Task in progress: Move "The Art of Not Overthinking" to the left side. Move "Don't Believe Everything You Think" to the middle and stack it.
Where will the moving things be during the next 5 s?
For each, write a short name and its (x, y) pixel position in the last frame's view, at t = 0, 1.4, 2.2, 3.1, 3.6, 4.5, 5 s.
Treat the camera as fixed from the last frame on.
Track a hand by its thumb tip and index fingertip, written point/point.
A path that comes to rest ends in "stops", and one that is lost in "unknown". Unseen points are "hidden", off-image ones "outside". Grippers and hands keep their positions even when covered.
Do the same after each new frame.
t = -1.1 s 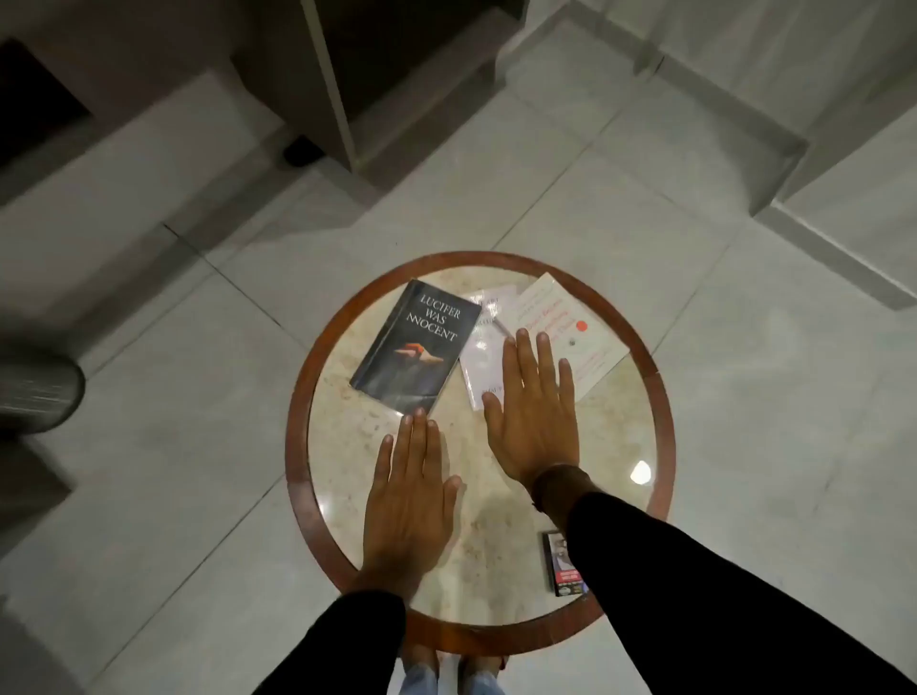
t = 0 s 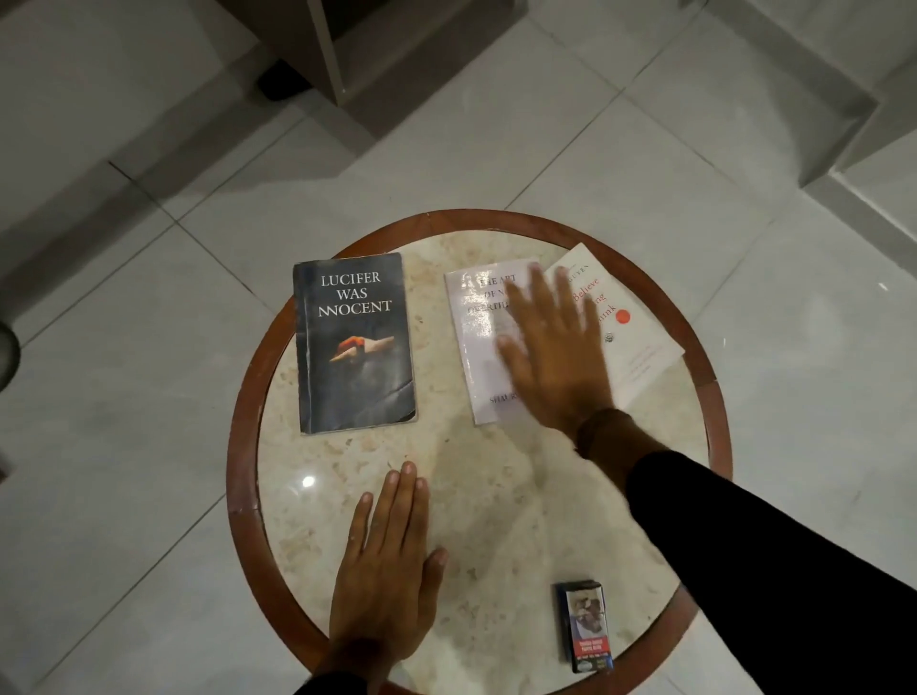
black book "Lucifer Was Innocent": (355, 341) (355, 341) (355, 341) (355, 341) (355, 341) (323, 412) (271, 265)
lilac book "The Art of Not Overthinking": (490, 341) (496, 325) (330, 346) (330, 346) (330, 346) (342, 318) (348, 302)
white book "Don't Believe Everything You Think": (613, 327) (633, 337) (633, 337) (584, 341) (351, 317) (354, 334) (343, 329)
left hand: (439, 543)/(417, 482) (436, 546)/(416, 479) (435, 546)/(416, 481) (431, 547)/(410, 481) (436, 544)/(417, 480) (339, 349)/(307, 345) (300, 351)/(281, 311)
right hand: (517, 338)/(528, 285) (525, 338)/(523, 329) (428, 341)/(470, 328) (606, 366)/(612, 364) (398, 351)/(405, 339) (373, 334)/(398, 324) (382, 339)/(389, 288)

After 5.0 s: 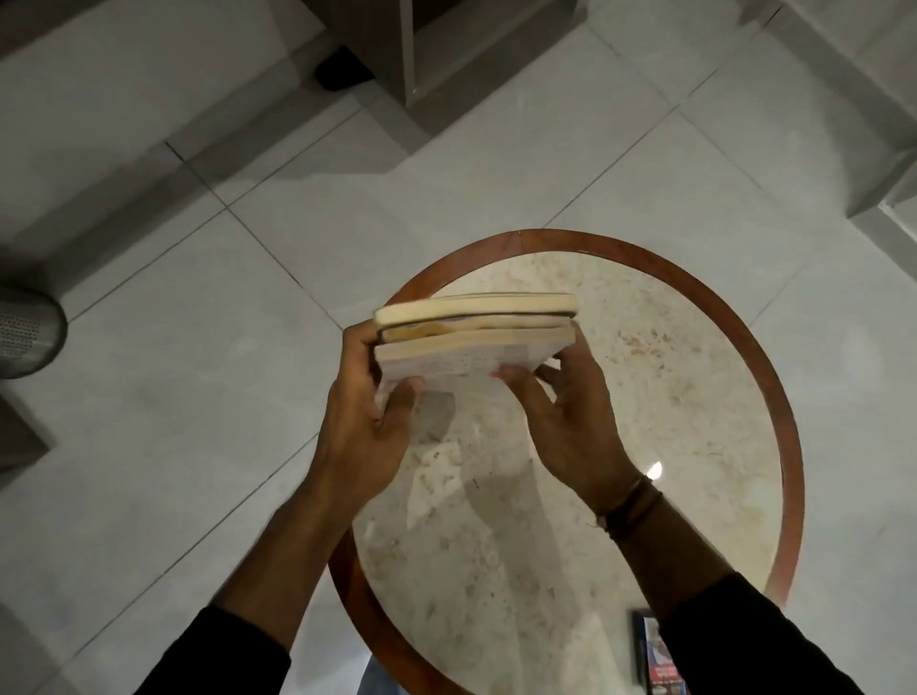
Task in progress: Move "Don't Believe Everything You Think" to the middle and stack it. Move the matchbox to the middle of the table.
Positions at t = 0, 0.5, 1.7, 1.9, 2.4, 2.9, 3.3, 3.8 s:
black book "Lucifer Was Innocent": (476, 307) (456, 333) (741, 376) (671, 437) stops
lilac book "The Art of Not Overthinking": (476, 325) (457, 350) hidden hidden hidden hidden hidden hidden
white book "Don't Believe Everything You Think": (476, 354) (461, 369) (730, 460) stops
small printed matchbox: (658, 655) (658, 655) (658, 655) (658, 655) (659, 648) (566, 531) (480, 365) (480, 376)
left hand: (423, 370)/(404, 328) (419, 375)/(405, 339) (699, 468)/(673, 425) (644, 499)/(611, 443) (420, 523)/(392, 462) stops
right hand: (507, 364)/(522, 316) (499, 370)/(501, 339) (767, 470)/(783, 473) (794, 520)/(819, 519) (634, 680)/(680, 647) (538, 564)/(573, 526) (457, 381)/(495, 349) (440, 391)/(494, 365)

